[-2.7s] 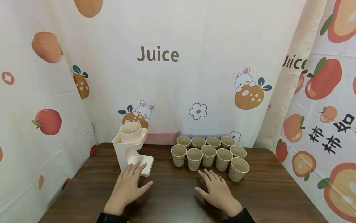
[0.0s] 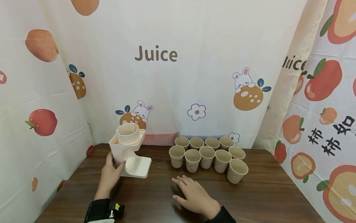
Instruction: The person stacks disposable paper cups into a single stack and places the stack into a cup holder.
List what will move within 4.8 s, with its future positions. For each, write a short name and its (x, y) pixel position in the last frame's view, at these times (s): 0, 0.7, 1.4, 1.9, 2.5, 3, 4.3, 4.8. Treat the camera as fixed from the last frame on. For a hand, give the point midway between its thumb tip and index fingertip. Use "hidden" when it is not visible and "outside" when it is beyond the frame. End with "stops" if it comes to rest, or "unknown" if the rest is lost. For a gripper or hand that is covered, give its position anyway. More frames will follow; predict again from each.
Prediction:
cream plastic cup holder: (128, 150) (128, 151) (129, 154) (131, 158) (131, 161) stops
left hand: (117, 156) (117, 157) (118, 160) (120, 165) (122, 168) (122, 171) (128, 183) (139, 184)
right hand: (173, 189) (175, 189) (182, 186) (190, 182) (197, 180) (198, 180) (214, 165) (230, 162)

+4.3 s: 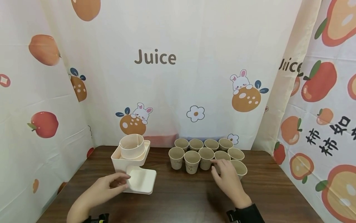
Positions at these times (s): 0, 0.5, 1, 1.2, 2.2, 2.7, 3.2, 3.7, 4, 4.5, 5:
brown paper cup: (240, 170) (240, 170) (232, 175) (232, 176) (233, 177) (229, 179) (219, 183) (208, 184) (198, 187) (190, 189) (187, 190)
left hand: (128, 184) (138, 185) (155, 187) (158, 188) (167, 189) (174, 188) (181, 187) (187, 188) (189, 190) stops
right hand: (213, 165) (228, 162) (231, 163) (231, 164) (232, 167) (227, 170) (214, 176) (203, 179) (193, 186) (184, 190) (182, 189)

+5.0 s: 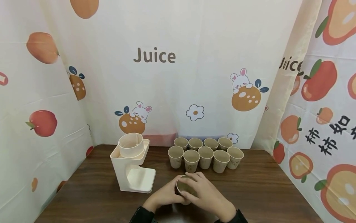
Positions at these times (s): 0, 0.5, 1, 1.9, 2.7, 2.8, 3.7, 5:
right hand: (181, 188) (182, 187) (184, 183) (198, 170) (191, 159) (189, 158) (185, 158) (185, 160)

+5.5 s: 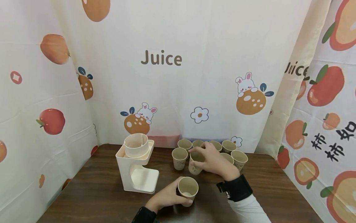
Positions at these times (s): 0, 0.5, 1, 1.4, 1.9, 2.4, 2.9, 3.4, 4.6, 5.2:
brown paper cup: (188, 191) (188, 190) (188, 191) (187, 194) (187, 196) (187, 197) (187, 198) (187, 198) (187, 196) (188, 195)
brown paper cup: (196, 163) (200, 163) (199, 170) (194, 178) (190, 183) (189, 186) stops
right hand: (191, 159) (194, 160) (192, 166) (186, 176) (182, 182) (181, 186) (179, 190) (179, 191) (182, 184) (196, 172)

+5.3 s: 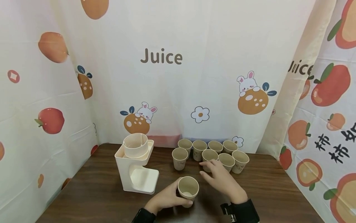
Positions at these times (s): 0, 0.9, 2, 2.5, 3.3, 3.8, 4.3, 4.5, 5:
brown paper cup: (226, 163) (226, 163) (224, 166) (224, 168) (218, 170) (215, 168) (206, 170) (204, 172) (193, 178)
right hand: (201, 170) (224, 166) (220, 159) (220, 162) (214, 165) (211, 164) (203, 166) (200, 167) (187, 177)

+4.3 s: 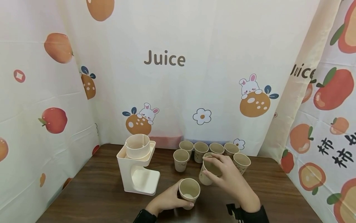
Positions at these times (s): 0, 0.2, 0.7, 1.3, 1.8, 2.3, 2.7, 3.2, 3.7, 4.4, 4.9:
brown paper cup: (190, 189) (189, 189) (187, 192) (187, 196) hidden hidden hidden hidden (189, 195) stops
brown paper cup: (209, 172) (207, 173) (196, 180) (191, 185) (189, 188) stops
right hand: (204, 167) (202, 169) (189, 178) (183, 184) (181, 188) (180, 193) (180, 194) (182, 188) (193, 177) (204, 165) (205, 160)

